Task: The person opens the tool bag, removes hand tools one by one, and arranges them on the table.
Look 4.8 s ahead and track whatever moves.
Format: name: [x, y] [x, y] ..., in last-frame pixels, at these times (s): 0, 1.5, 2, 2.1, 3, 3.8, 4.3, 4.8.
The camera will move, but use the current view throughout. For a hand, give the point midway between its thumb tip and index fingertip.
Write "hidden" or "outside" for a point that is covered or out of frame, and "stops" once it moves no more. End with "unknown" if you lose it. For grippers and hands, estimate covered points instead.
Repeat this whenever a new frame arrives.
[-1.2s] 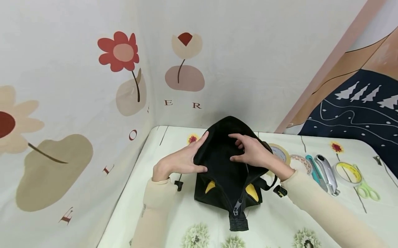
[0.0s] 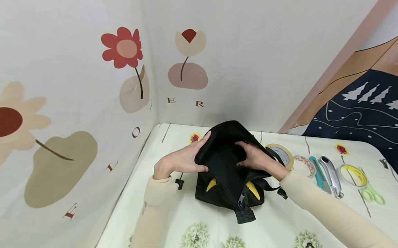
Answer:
black stapler: hidden [237, 160] [235, 160] [234, 160] [233, 153] [247, 138] [273, 138] [308, 149]
right hand: [231, 153] [226, 160] [223, 160] [223, 160] [223, 150] [241, 131] [270, 126] [309, 133]

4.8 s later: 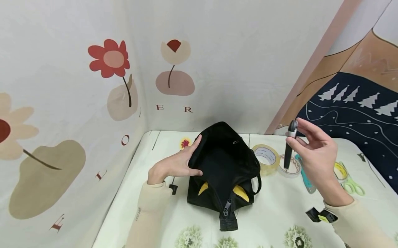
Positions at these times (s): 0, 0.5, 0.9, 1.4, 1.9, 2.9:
black stapler: [289, 145] [326, 157] [353, 165] [377, 181] [373, 182] [367, 182]
right hand: [288, 130] [323, 141] [349, 147] [370, 155] [365, 163] [354, 168]

